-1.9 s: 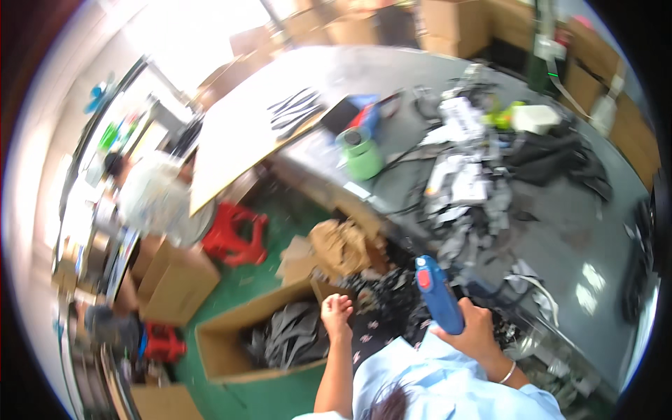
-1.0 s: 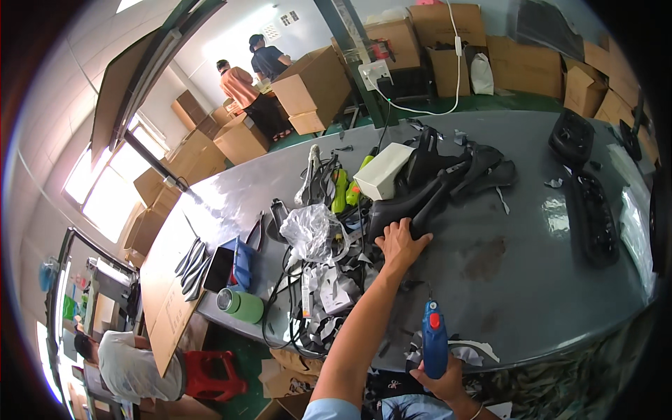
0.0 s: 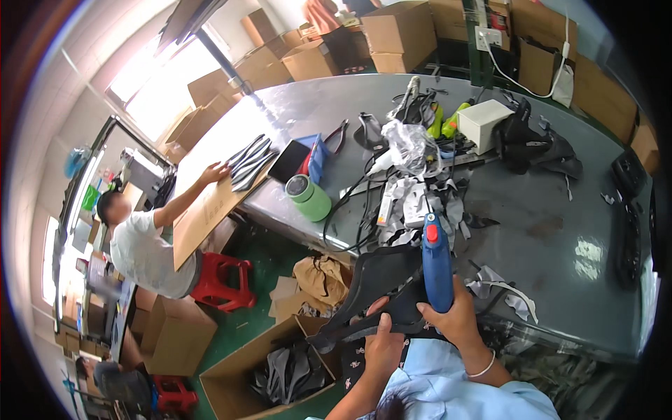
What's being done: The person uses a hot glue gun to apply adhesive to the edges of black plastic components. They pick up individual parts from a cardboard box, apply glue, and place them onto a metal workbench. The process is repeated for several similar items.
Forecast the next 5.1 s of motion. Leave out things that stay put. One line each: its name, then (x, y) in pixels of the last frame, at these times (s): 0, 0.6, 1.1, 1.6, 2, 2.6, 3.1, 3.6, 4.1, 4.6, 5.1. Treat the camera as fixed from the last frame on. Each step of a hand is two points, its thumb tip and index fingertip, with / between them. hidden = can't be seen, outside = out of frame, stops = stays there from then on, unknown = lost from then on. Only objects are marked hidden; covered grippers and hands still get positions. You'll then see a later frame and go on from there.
blue handheld power tool with red button: (437, 265) (418, 282) (409, 287) (378, 338) (374, 352) (374, 342) (419, 274) (417, 268) (376, 342) (368, 351) (374, 345)
black forked saddle-shaped piece: (380, 292) (385, 342) (373, 354) (327, 322) (316, 322) (336, 345) (371, 355) (348, 354) (274, 367) (280, 371) (260, 357)
left hand: (387, 314)/(391, 296) (377, 339)/(370, 323) (370, 350)/(373, 340) (321, 331)/(322, 319) (316, 338)/(311, 329) (350, 343)/(340, 324) (351, 335)/(355, 325) (373, 334)/(387, 313) (274, 361)/(282, 320) (287, 368)/(285, 330) (289, 343)/(290, 321)
right hand: (421, 306)/(438, 287) (412, 323)/(423, 300) (407, 316)/(420, 302) (386, 370)/(408, 347) (385, 382)/(403, 363) (385, 372)/(405, 352) (412, 316)/(423, 298) (403, 321)/(417, 304) (381, 377)/(404, 356) (378, 383)/(399, 361) (391, 367)/(407, 356)

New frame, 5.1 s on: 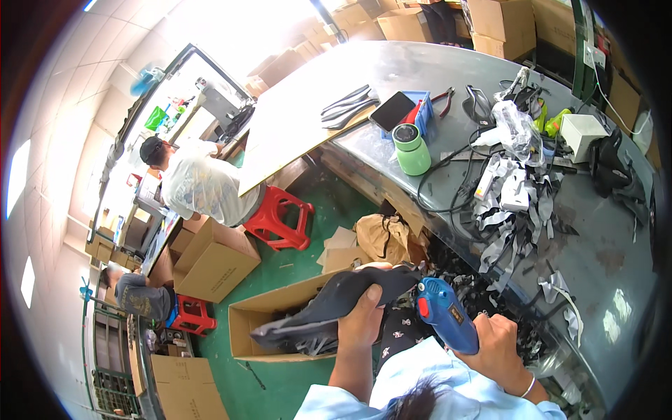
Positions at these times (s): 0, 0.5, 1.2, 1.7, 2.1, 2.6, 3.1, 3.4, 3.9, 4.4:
blue handheld power tool with red button: (447, 316) (447, 319) (444, 321) (436, 331) (435, 333) (448, 301) (451, 316) (447, 322) (451, 322) (445, 335)
black forked saddle-shaped piece: (341, 299) (343, 301) (333, 302) (358, 280) (375, 296) (386, 303) (372, 323) (369, 329) (339, 333) (319, 307)
left hand: (376, 291)/(381, 267) (377, 289)/(371, 264) (396, 293)/(393, 272) (407, 302)/(412, 282) (424, 300)/(427, 284) (434, 336)/(449, 294) (379, 283)/(369, 267) (390, 295)/(383, 270) (400, 304)/(407, 283) (390, 315)/(401, 302)
right hand: (455, 343)/(476, 336) (456, 345)/(476, 337) (452, 348)/(474, 340) (449, 360)/(466, 345) (442, 371)/(462, 351) (447, 343)/(464, 322) (446, 355)/(477, 335) (451, 356)/(477, 336) (457, 353)/(481, 337) (462, 358)/(478, 347)

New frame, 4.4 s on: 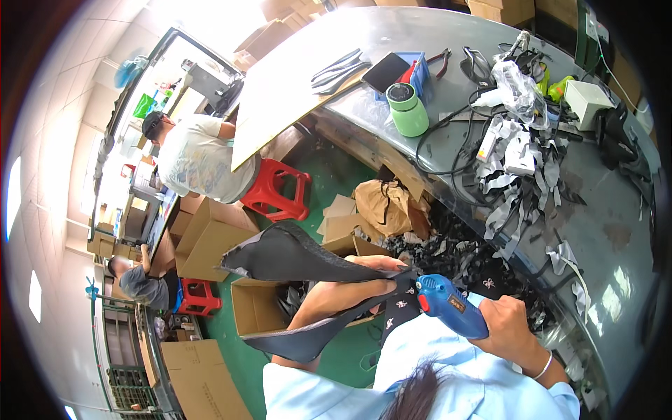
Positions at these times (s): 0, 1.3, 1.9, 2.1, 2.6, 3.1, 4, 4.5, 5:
blue handheld power tool with red button: (450, 307) (444, 294) (480, 253) (453, 257) (430, 269) (447, 256) (444, 247) (424, 268) (443, 249)
black forked saddle-shaped piece: (315, 281) (371, 273) (402, 325) (411, 335) stops
left hand: (391, 287)/(402, 272) (357, 254)/(340, 232) (434, 303)/(441, 288) (451, 319)/(457, 307) (450, 312)/(456, 304) (446, 320)/(454, 312) (442, 316)/(449, 309) (442, 321)/(445, 310) (444, 323)/(451, 316)
right hand: (469, 331)/(485, 320) (453, 323)/(473, 311) (465, 301)/(489, 277) (457, 303)/(478, 278) (448, 296)/(462, 282) (450, 300)/(466, 273) (448, 290)/(460, 269) (444, 298)/(454, 278) (449, 289)/(460, 269)

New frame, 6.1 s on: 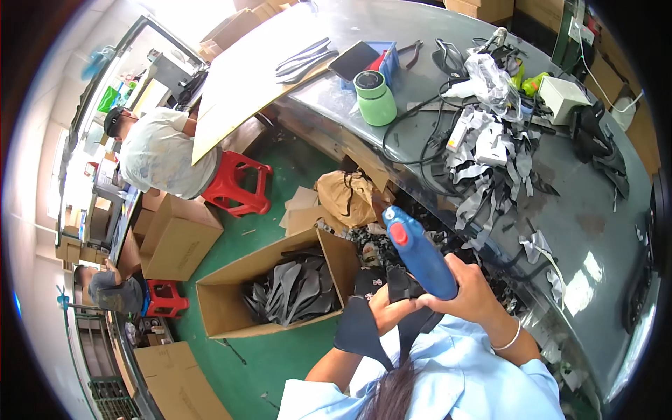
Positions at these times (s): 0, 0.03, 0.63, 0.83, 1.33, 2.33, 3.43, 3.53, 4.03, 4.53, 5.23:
blue handheld power tool with red button: (420, 253) (418, 254) (420, 251) (417, 252) (413, 252) (417, 244) (410, 292) (411, 291) (406, 292) stops
black forked saddle-shaped piece: (384, 325) (383, 326) (392, 318) (389, 317) (387, 324) (400, 315) (328, 287) (330, 286) (334, 282) (341, 289) (336, 289)
left hand: (418, 302)/(419, 288) (418, 299)/(415, 286) (377, 278)/(378, 286) (360, 276)/(371, 284) (409, 304)/(385, 289) (414, 300)/(407, 293) (310, 256)/(298, 240) (309, 255)/(296, 238) (333, 264)/(305, 243) (352, 269)/(330, 245) (358, 264)/(349, 238)
right hand: (427, 293)/(442, 274) (428, 293)/(442, 274) (429, 293)/(439, 277) (424, 295)/(437, 278) (426, 297)/(438, 277) (430, 288)/(439, 267) (416, 333)/(444, 304) (416, 334)/(443, 305) (408, 337)/(440, 309) (405, 341)/(438, 310) (410, 323)/(446, 309)

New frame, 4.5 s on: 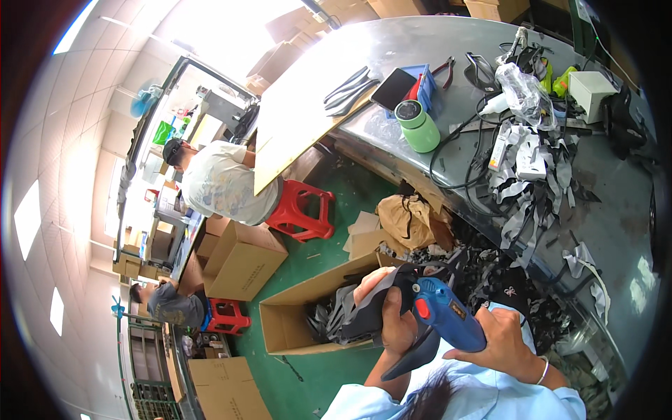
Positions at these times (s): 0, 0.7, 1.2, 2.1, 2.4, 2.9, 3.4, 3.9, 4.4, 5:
blue handheld power tool with red button: (448, 314) (450, 310) (445, 318) (510, 227) (483, 264) (463, 299) (472, 302) (463, 308) (478, 294) (498, 286)
black forked saddle-shaped piece: (386, 310) (383, 309) (388, 309) (450, 299) (398, 274) (369, 287) (366, 274) (352, 274) (368, 271) (354, 310)
left hand: (396, 292)/(379, 271) (404, 288)/(397, 264) (419, 296)/(426, 276) (451, 322)/(481, 305) (408, 289)/(412, 265) (388, 302)/(386, 278) (366, 290)/(380, 262) (387, 293)/(395, 270) (383, 280)/(384, 270) (386, 311)/(390, 309)
right hand: (445, 359)/(479, 330) (452, 342)/(486, 329) (450, 350)/(483, 334) (491, 286)/(506, 264) (469, 313)/(504, 291) (460, 337)/(490, 321) (482, 326)/(501, 320) (476, 329)/(494, 319) (476, 325)/(501, 315) (493, 321)/(517, 307)

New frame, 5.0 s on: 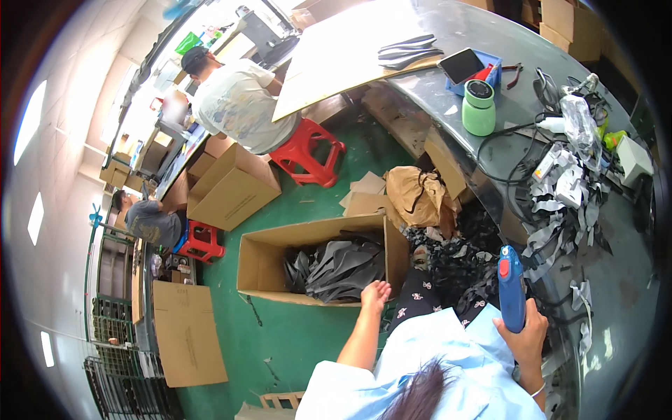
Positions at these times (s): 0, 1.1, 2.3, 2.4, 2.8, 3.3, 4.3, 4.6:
blue handheld power tool with red button: (511, 290) (594, 319) (601, 326) (600, 322) (573, 263) (554, 253) (477, 296) (477, 296)
black forked saddle-shaped piece: (645, 205) (651, 206) (613, 254) (610, 235) (528, 239) (513, 291) (470, 230) (479, 234)
black forked saddle-shaped piece: hidden (629, 213) (601, 249) (613, 239) (601, 242) stops
left hand: (377, 278)/(380, 278) (639, 207)/(624, 188) (598, 239)/(598, 223) (587, 214)/(584, 203) (515, 263)/(520, 257) (491, 283)/(489, 248) (445, 256)/(437, 238) (453, 265)/(450, 245)
right hand: (497, 321)/(522, 316) (574, 325)/(575, 327) (580, 325)/(582, 326) (577, 320)/(578, 323) (536, 287)/(555, 284) (534, 296)/(546, 277) (465, 333)/(496, 323) (466, 333)/(497, 324)

